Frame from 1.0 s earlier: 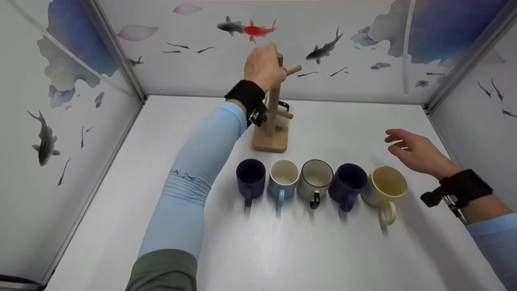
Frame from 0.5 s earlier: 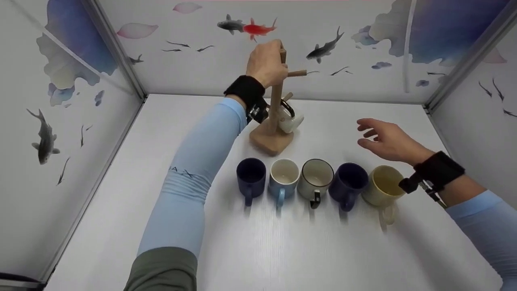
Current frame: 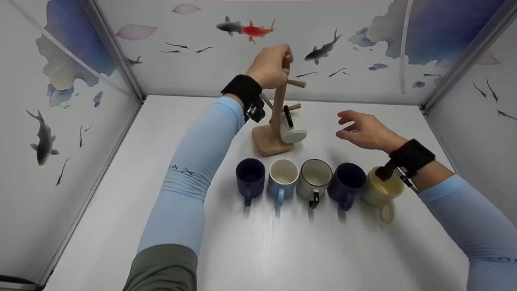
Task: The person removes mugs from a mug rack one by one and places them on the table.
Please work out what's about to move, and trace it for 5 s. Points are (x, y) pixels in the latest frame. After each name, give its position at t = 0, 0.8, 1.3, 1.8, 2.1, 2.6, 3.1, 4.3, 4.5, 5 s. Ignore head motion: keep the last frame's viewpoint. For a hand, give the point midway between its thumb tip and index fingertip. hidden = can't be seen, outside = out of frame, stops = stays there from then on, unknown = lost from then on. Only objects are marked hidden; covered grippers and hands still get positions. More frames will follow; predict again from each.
white mug with black handle: (292, 129) (292, 133) (292, 133) (291, 134) (290, 134) (292, 134) (292, 133) (331, 119) (342, 114) (386, 113)
left hand: (291, 68) (292, 77) (292, 78) (292, 78) (294, 81) stops
right hand: (340, 126) (314, 120) (304, 126) (296, 128) (294, 128) (293, 128) (293, 127) (329, 116) (339, 111) (382, 105)

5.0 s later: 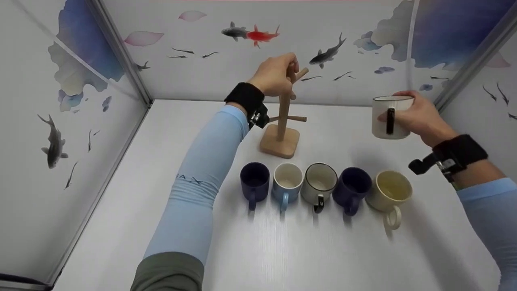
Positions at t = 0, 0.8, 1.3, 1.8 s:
white mug with black handle: (392, 117) (437, 160) (437, 184) hidden
right hand: (388, 109) (433, 152) (433, 180) unknown

